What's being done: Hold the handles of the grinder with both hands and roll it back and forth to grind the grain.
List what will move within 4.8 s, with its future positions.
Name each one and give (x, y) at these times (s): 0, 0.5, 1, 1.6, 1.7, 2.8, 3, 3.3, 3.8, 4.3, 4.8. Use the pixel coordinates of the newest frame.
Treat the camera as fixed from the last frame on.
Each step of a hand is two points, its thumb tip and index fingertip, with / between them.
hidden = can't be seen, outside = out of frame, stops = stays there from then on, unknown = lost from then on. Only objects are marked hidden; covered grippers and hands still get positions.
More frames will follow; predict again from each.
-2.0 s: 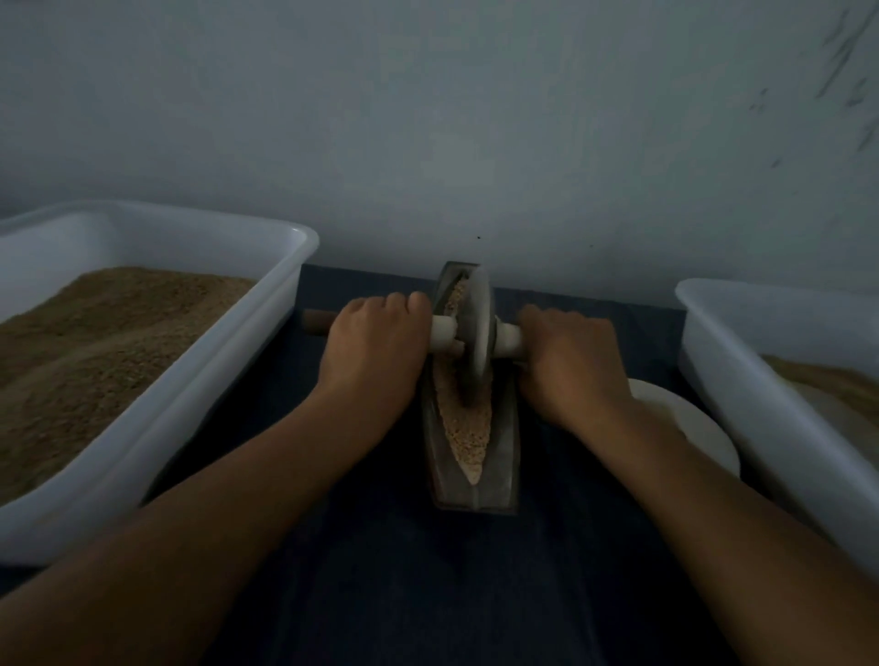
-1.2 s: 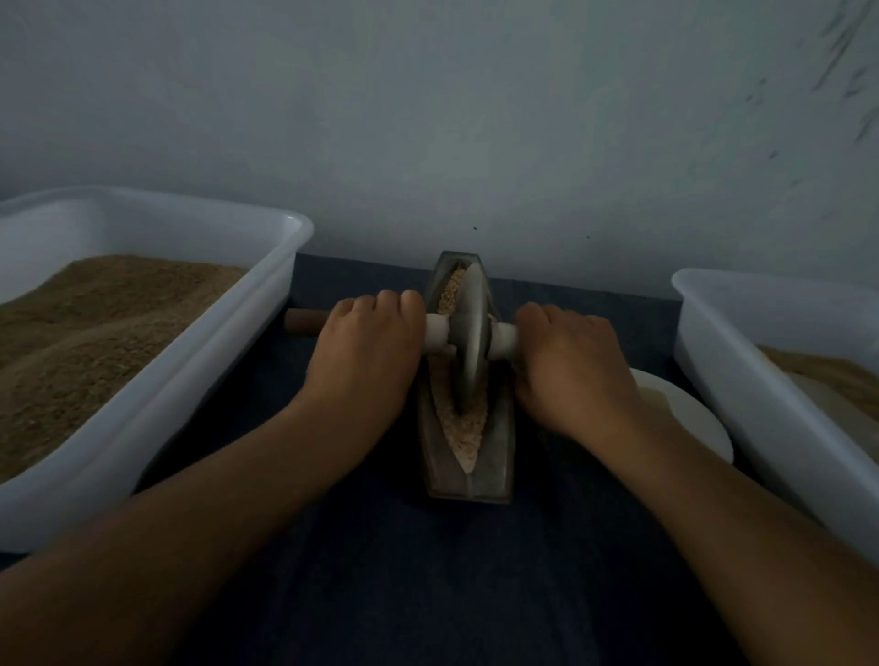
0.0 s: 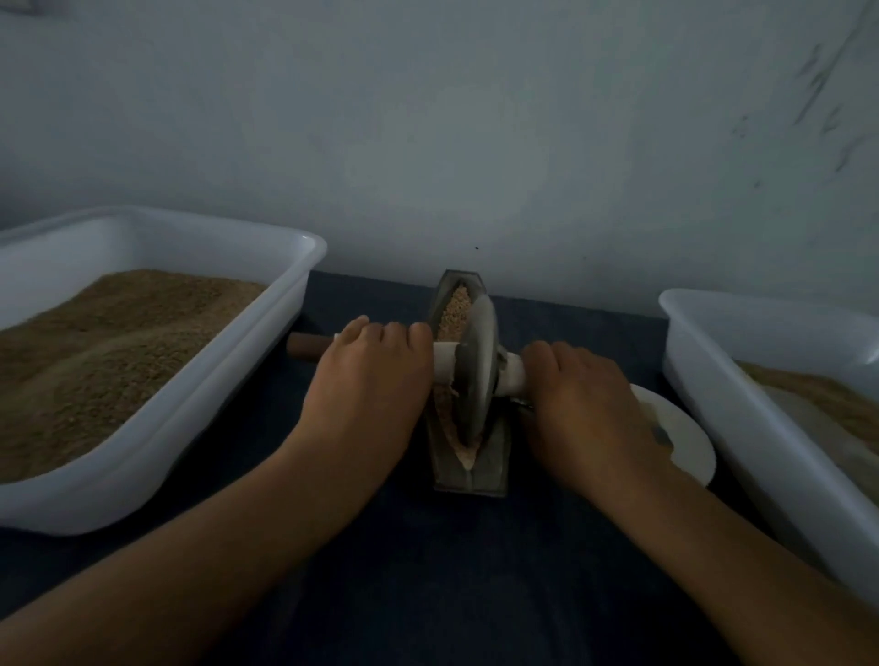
metal grinding wheel with handles: (478, 367) (472, 322) (466, 324) (473, 367) (475, 361) (469, 351) (476, 366) (473, 349) (465, 312) (469, 359) (470, 346)
left hand: (414, 385)/(420, 348) (411, 316)/(415, 299) (408, 335)/(409, 307) (401, 379)/(401, 353) (401, 374)/(403, 342) (402, 367)/(397, 339) (408, 387)/(405, 354) (403, 365)/(407, 335) (402, 323)/(402, 300) (390, 386)/(389, 360) (396, 365)/(398, 339)
right hand: (529, 407)/(532, 381) (511, 338)/(515, 315) (515, 328)/(517, 316) (537, 399)/(536, 377) (537, 393)/(538, 375) (525, 378)/(528, 360) (541, 397)/(541, 382) (531, 373)/(535, 363) (512, 317)/(513, 308) (524, 382)/(523, 361) (524, 363)/(527, 354)

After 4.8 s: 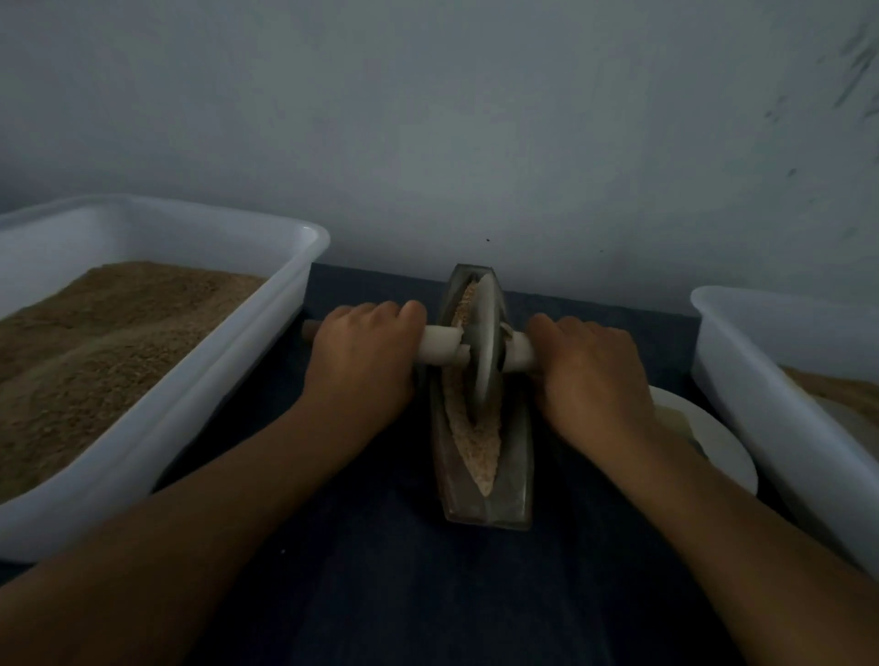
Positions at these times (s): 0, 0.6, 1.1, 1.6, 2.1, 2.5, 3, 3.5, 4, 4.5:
metal grinding wheel with handles: (485, 347) (486, 318) (494, 376) (483, 340) (488, 310) (483, 349) (493, 375) (490, 313) (483, 329) (493, 372)
left hand: (404, 367)/(406, 340) (420, 320)/(420, 298) (412, 395)/(416, 360) (414, 348)/(414, 322) (422, 306)/(422, 287) (416, 352)/(415, 326) (407, 392)/(407, 367) (421, 302)/(423, 283) (421, 331)/(420, 305) (424, 379)/(421, 351)
right hand: (543, 367)/(547, 357) (520, 336)/(523, 319) (549, 423)/(549, 383) (530, 370)/(543, 350) (518, 328)/(527, 319) (535, 372)/(541, 364) (553, 418)/(558, 392) (522, 329)/(532, 316) (528, 346)/(539, 337) (555, 408)/(561, 385)

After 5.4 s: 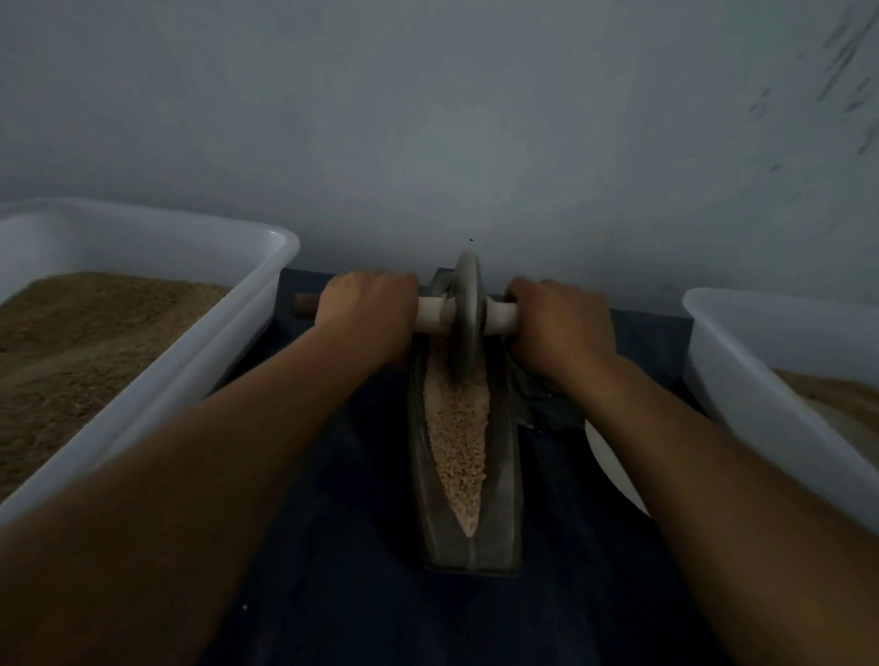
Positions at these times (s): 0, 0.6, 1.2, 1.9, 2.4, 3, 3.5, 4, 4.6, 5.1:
metal grinding wheel with handles: (466, 316) (470, 376) (476, 356) (476, 345) (486, 397) (473, 319) (478, 360) (474, 381) (462, 317) (478, 387)
left hand: (402, 322)/(405, 298) (393, 387)/(394, 356) (402, 368)/(408, 330) (401, 336)/(402, 320) (409, 411)/(412, 370) (402, 317)/(405, 294) (400, 377)/(400, 344) (384, 401)/(395, 365) (388, 325)/(392, 299) (397, 402)/(406, 373)
right hand: (509, 323)/(515, 307) (541, 401)/(544, 386) (531, 386)/(543, 378) (524, 371)/(536, 360) (550, 435)/(560, 428) (509, 328)/(514, 314) (528, 384)/(540, 381) (535, 403)/(548, 398) (515, 322)/(517, 306) (538, 424)/(543, 401)

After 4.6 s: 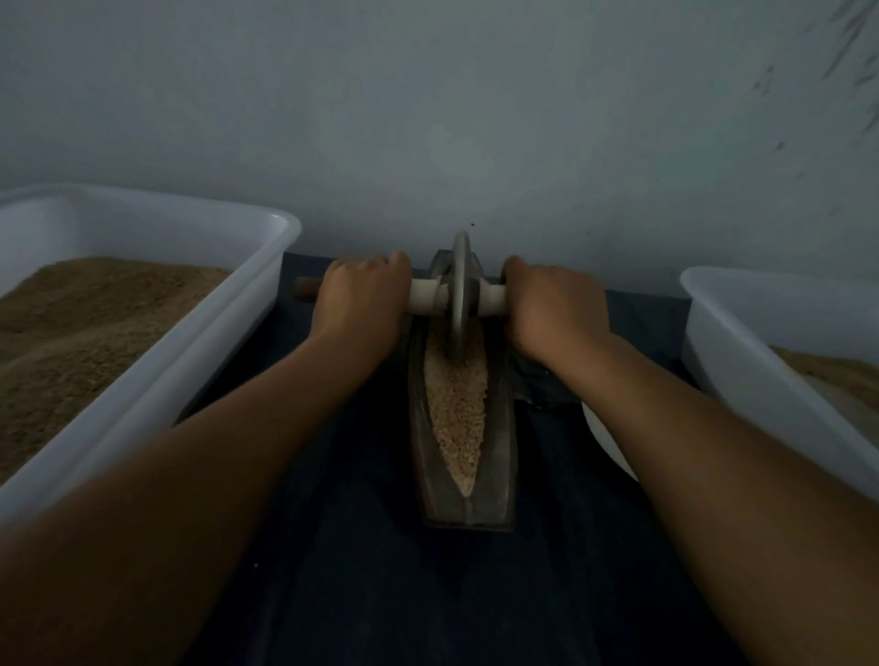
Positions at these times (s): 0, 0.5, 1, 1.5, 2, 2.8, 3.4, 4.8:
metal grinding wheel with handles: (461, 297) (477, 362) (468, 335) (463, 300) (471, 358) (471, 296) (473, 345) (460, 313)
left hand: (389, 305)/(393, 280) (398, 377)/(406, 348) (406, 358)/(408, 320) (405, 314)/(403, 288) (405, 386)/(410, 343) (403, 297)/(409, 272) (403, 370)/(409, 332) (397, 323)/(399, 299)
right hand: (514, 302)/(516, 286) (535, 399)/(540, 376) (528, 351)/(533, 341) (511, 305)/(511, 292) (530, 384)/(535, 364) (501, 318)/(504, 293) (520, 370)/(523, 347) (515, 322)/(520, 319)

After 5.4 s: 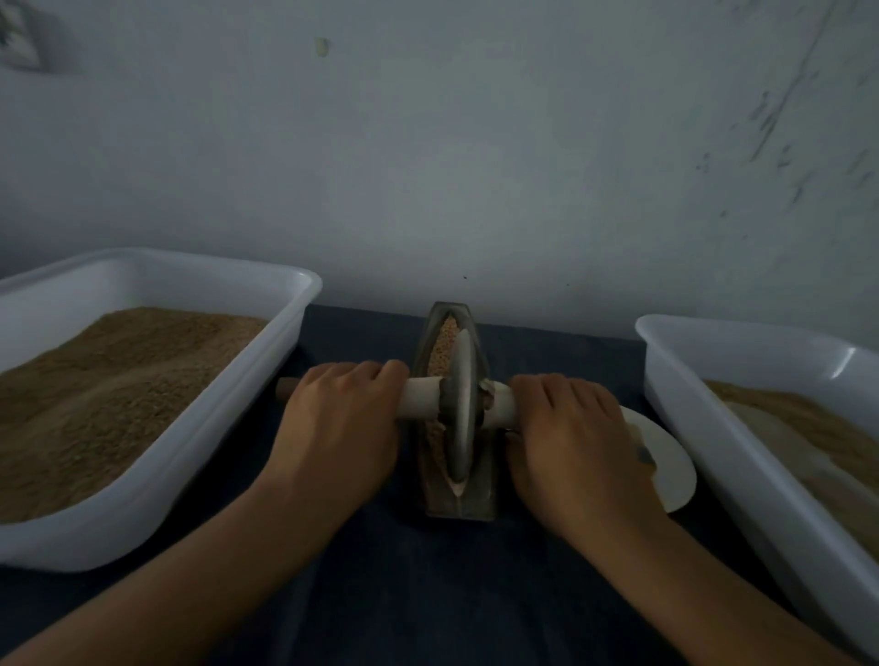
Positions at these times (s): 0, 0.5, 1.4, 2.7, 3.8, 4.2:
metal grinding wheel with handles: (461, 402) (458, 350) (467, 396) (456, 363) (457, 338) (459, 354)
left hand: (399, 416)/(406, 387) (409, 362)/(407, 331) (401, 433)/(412, 376) (398, 392)/(403, 355) (403, 350)/(406, 322) (407, 375)/(406, 342)
right hand: (515, 434)/(515, 402) (497, 362)/(503, 346) (526, 429)/(519, 404) (503, 371)/(500, 360) (494, 351)/(493, 331) (496, 371)/(502, 358)

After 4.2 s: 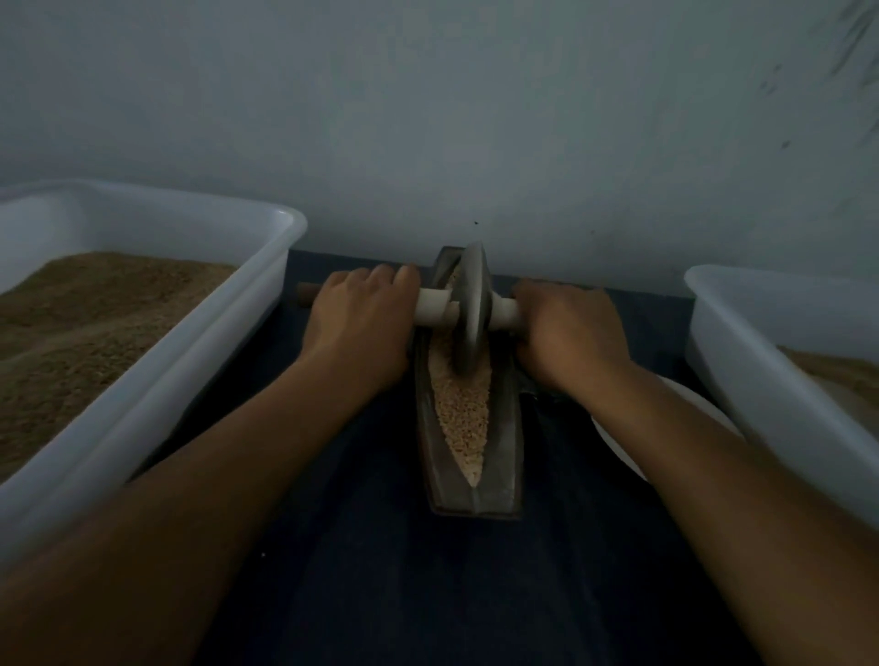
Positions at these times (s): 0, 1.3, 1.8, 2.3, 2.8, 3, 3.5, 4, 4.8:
metal grinding wheel with handles: (471, 309) (479, 291) (474, 335) (490, 361) (472, 295) (474, 299) (480, 362) (473, 322) (474, 339)
left hand: (409, 334)/(408, 295) (415, 304)/(422, 263) (402, 354)/(407, 321) (411, 389)/(418, 321) (409, 307)/(408, 274) (409, 299)/(412, 280) (399, 374)/(407, 350) (412, 342)/(414, 287) (409, 352)/(411, 323)
right hand: (515, 330)/(523, 314) (517, 307)/(523, 290) (538, 358)/(540, 347) (550, 402)/(550, 376) (512, 302)/(516, 285) (515, 310)/(519, 302) (550, 398)/(538, 358) (530, 339)/(526, 320) (548, 364)/(540, 346)

